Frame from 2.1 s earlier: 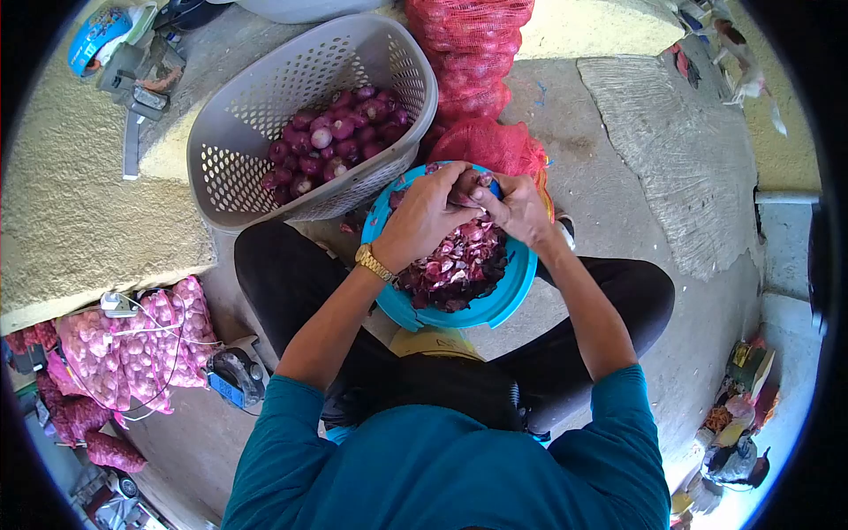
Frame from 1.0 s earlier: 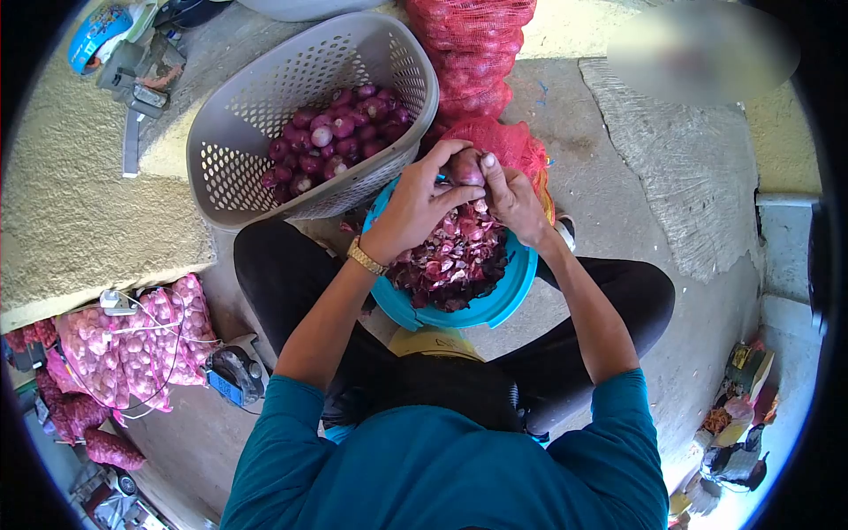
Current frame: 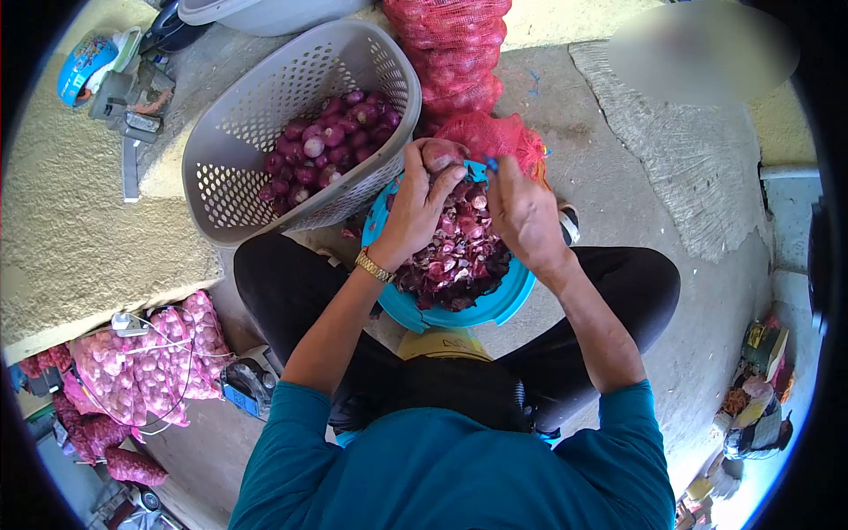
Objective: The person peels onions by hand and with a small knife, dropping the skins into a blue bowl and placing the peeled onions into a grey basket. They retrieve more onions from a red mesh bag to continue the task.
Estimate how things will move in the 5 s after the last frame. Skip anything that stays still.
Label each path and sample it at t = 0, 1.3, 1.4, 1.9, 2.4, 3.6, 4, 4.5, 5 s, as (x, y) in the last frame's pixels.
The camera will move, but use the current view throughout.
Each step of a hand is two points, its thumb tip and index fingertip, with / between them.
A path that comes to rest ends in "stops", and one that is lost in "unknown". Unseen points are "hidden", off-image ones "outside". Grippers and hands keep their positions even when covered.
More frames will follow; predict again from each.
red onion: (441, 156) (442, 174) (441, 171) (440, 170) (429, 188) (421, 173) (430, 176) (436, 185) (433, 189)
small blue-handled knife: (490, 164) (498, 161) (500, 158) (476, 177) (527, 160) (488, 197) (477, 169) (472, 189) (463, 228)
left hand: (458, 166)/(441, 146) (454, 185)/(439, 162) (453, 183)/(439, 165) (450, 173)/(440, 159) (433, 179)/(442, 184) (410, 172)/(428, 157) (402, 159)/(440, 165) (418, 164)/(450, 171) (417, 168)/(443, 175)
right hand: (488, 181)/(498, 178) (490, 176)/(500, 174) (493, 169)/(503, 170) (475, 190)/(486, 181) (519, 169)/(530, 167) (470, 224)/(481, 217) (464, 179)/(467, 171) (448, 206)/(469, 185) (443, 246)/(465, 223)

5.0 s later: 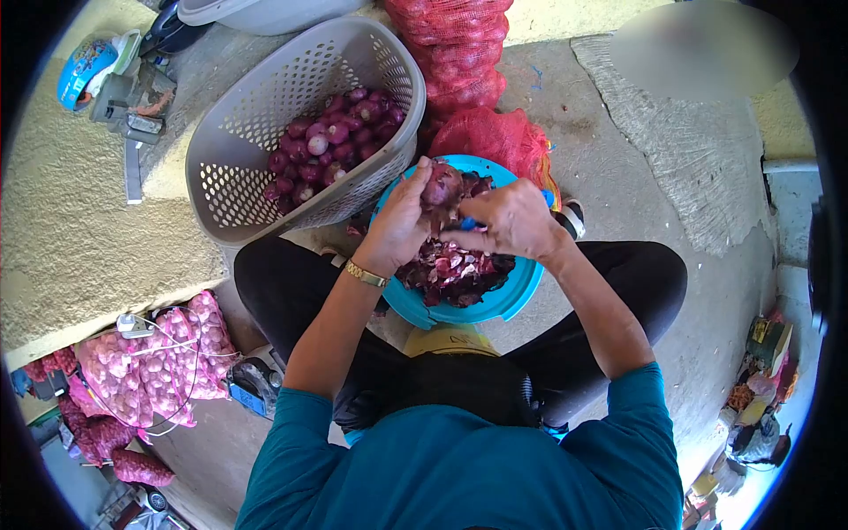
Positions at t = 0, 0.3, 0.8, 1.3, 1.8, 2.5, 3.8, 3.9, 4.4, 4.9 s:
red onion: (440, 184) (426, 171) (432, 158) (423, 119) (422, 119) (421, 129) (412, 126) (409, 121) (429, 134) (430, 137)
small blue-handled knife: (470, 223) (475, 218) (485, 153) (463, 118) (464, 128) (473, 146) (466, 192) (469, 189) (473, 132) (473, 137)
left hand: (423, 163)/(449, 170) (401, 151)/(429, 149) (407, 147)/(435, 130) (386, 103)/(428, 94) (388, 108)/(432, 101) (390, 109)/(419, 104) (379, 107)/(413, 95) (392, 111)/(415, 95) (401, 126)/(433, 96) (409, 132)/(438, 102)
right hand: (451, 241)/(472, 218) (461, 254)/(481, 214) (472, 161)/(476, 158) (426, 145)/(473, 124) (430, 137)/(466, 128) (442, 172)/(471, 138) (443, 214)/(465, 183) (450, 219)/(467, 183) (441, 158)/(476, 129) (443, 144)/(470, 141)

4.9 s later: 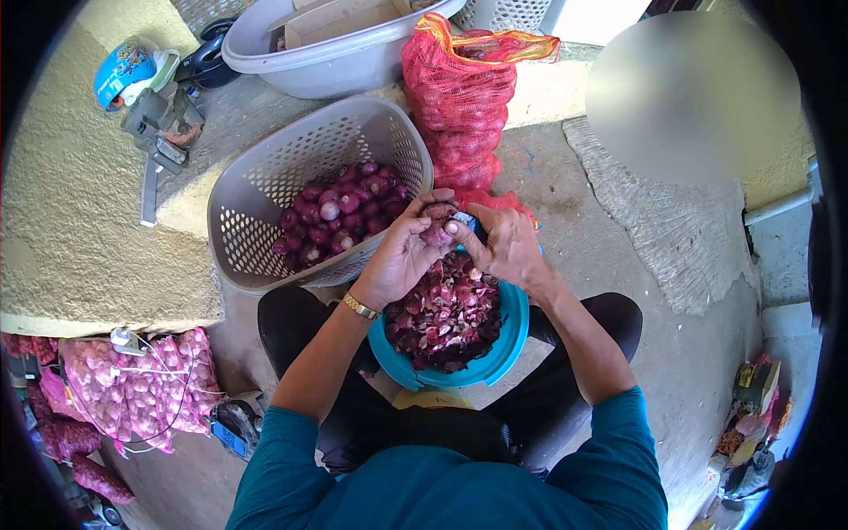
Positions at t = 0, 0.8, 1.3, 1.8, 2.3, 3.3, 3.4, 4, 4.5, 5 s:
red onion: (439, 223) (428, 211) (439, 216) (439, 228) (420, 206) (444, 219) (434, 209) (450, 224) (446, 222) (427, 210)
small blue-handled knife: (472, 224) (477, 242) (468, 229) (471, 262) (471, 260) (473, 236) (467, 256) (480, 223) (475, 235) (478, 243)
left hand: (423, 217)/(447, 194) (407, 200)/(430, 184) (416, 208)/(443, 188) (429, 216)/(445, 206) (427, 214)/(426, 186) (432, 211)/(449, 192) (418, 199)/(436, 183) (434, 210)/(457, 199) (431, 211)/(453, 199) (418, 200)/(430, 189)
right hand: (449, 230)/(469, 227) (454, 281)/(473, 242) (448, 233)/(466, 220) (451, 269)/(473, 249) (452, 285)/(469, 255) (457, 237)/(476, 231) (447, 269)/(469, 254) (457, 241)/(481, 219) (454, 246)/(476, 232) (454, 269)/(473, 242)

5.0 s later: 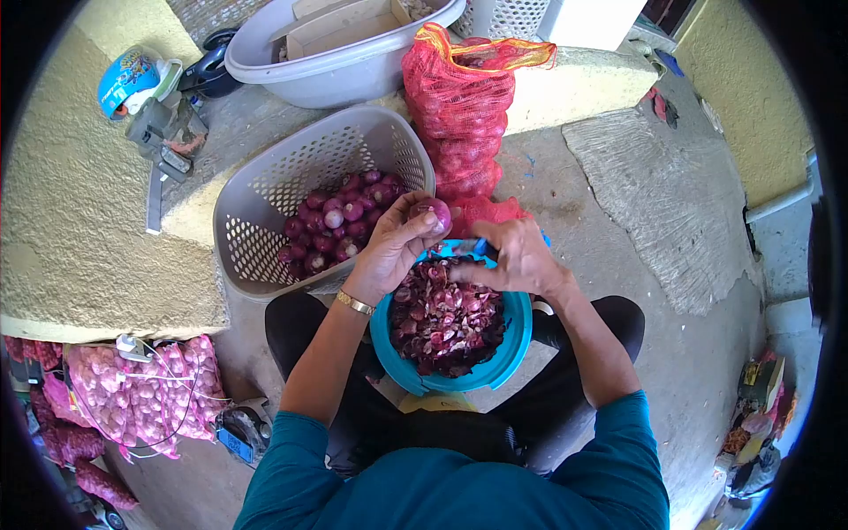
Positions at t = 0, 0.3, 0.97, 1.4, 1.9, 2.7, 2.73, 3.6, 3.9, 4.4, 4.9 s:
red onion: (429, 217) (442, 227) (444, 230) (437, 227) (433, 219) (436, 219) (437, 221) (442, 221) (445, 220) (443, 215) (427, 207)
small blue-handled knife: (480, 248) (480, 225) (476, 234) (467, 262) (482, 228) (479, 224) (479, 225) (473, 248) (479, 225) (477, 228) (472, 259)
left hand: (421, 207)/(432, 196) (426, 208)/(442, 203) (431, 215)/(448, 208) (421, 209)/(439, 205) (413, 209)/(431, 191) (439, 231)/(439, 195) (439, 232)/(441, 195) (421, 207)/(445, 195) (428, 211)/(447, 191) (433, 218)/(445, 195) (404, 193)/(424, 194)
right hand: (456, 274)/(474, 247) (460, 242)/(484, 225) (454, 242)/(477, 240) (448, 279)/(467, 259) (454, 245)/(480, 225) (453, 245)/(475, 220) (452, 246)/(475, 221) (452, 258)/(477, 239) (452, 251)/(480, 224) (453, 238)/(473, 220) (459, 292)/(470, 258)

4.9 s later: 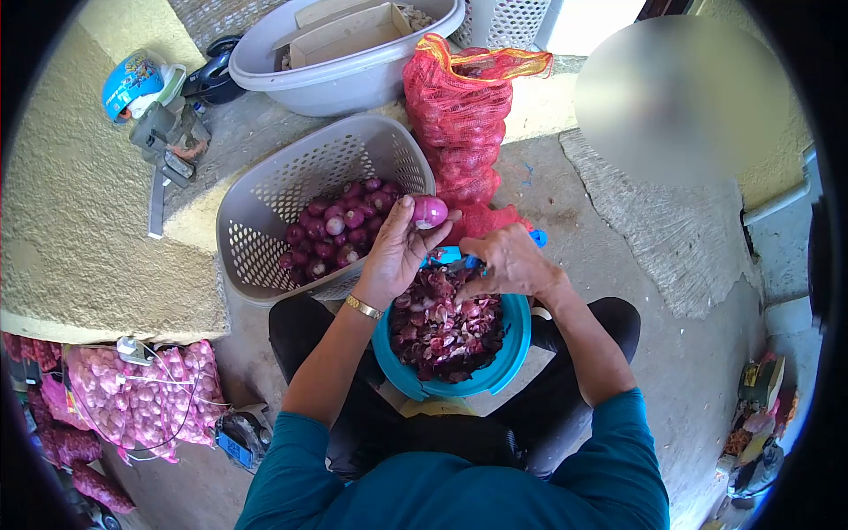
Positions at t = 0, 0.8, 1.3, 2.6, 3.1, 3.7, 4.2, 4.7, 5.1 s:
red onion: (428, 212) (419, 229) (433, 231) (398, 228) hidden hidden hidden hidden hidden
small blue-handled knife: (472, 262) (498, 218) (463, 229) (430, 234) (482, 266) (471, 285) (482, 278) (481, 244) (471, 197)
red onion: hidden hidden hidden hidden hidden hidden hidden (439, 173) (426, 212)
left hand: (406, 199)/(425, 200) (414, 209)/(422, 200) (408, 205)/(425, 187) (378, 209)/(401, 202) (340, 185)/(335, 175) (454, 96)/(451, 96) (443, 96)/(450, 87) (448, 193)/(428, 147) (404, 208)/(423, 187)
right hand: (459, 295)/(470, 262) (470, 207)/(474, 193) (442, 211)/(434, 212) (408, 228)/(407, 206) (449, 246)/(454, 249) (461, 260)/(452, 268) (469, 253)/(466, 259) (475, 224)/(467, 227) (473, 212)/(464, 217)

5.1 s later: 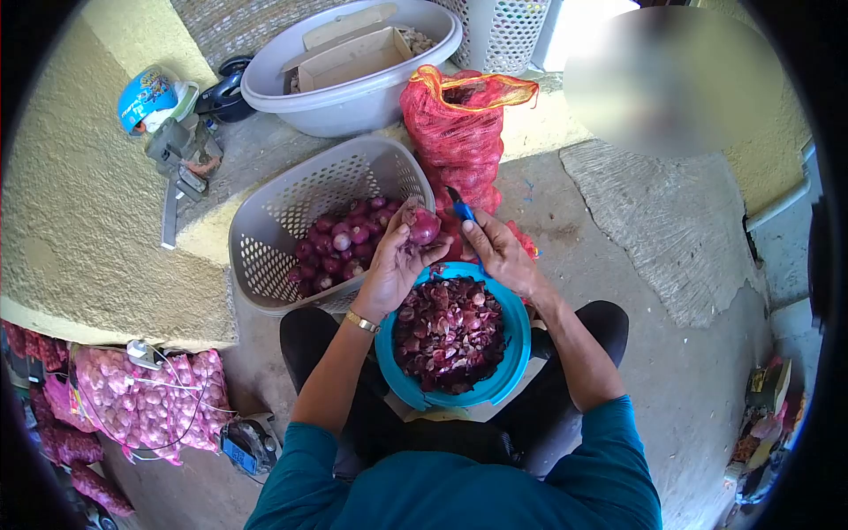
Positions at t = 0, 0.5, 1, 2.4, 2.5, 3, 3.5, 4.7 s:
small blue-handled knife: (464, 212) (470, 243) (467, 263) (470, 286) (470, 286) (465, 281) (474, 278) (475, 273)
red onion: (423, 227) (445, 241) (441, 259) (444, 284) (445, 282) (443, 278) (441, 269) (446, 281)
left hand: (402, 223)/(419, 204) (439, 236)/(446, 230) (453, 260)/(448, 256) (459, 297)/(452, 277) (457, 293)/(451, 272) (439, 272)/(446, 272) (433, 260)/(446, 258) (422, 249)/(460, 259)
right hand: (465, 227)/(457, 231) (475, 252)/(474, 238) (482, 278)/(484, 270) (480, 300)/(484, 294) (480, 299)/(484, 292) (472, 292)/(473, 277) (472, 287)/(477, 274) (445, 310)/(476, 276)

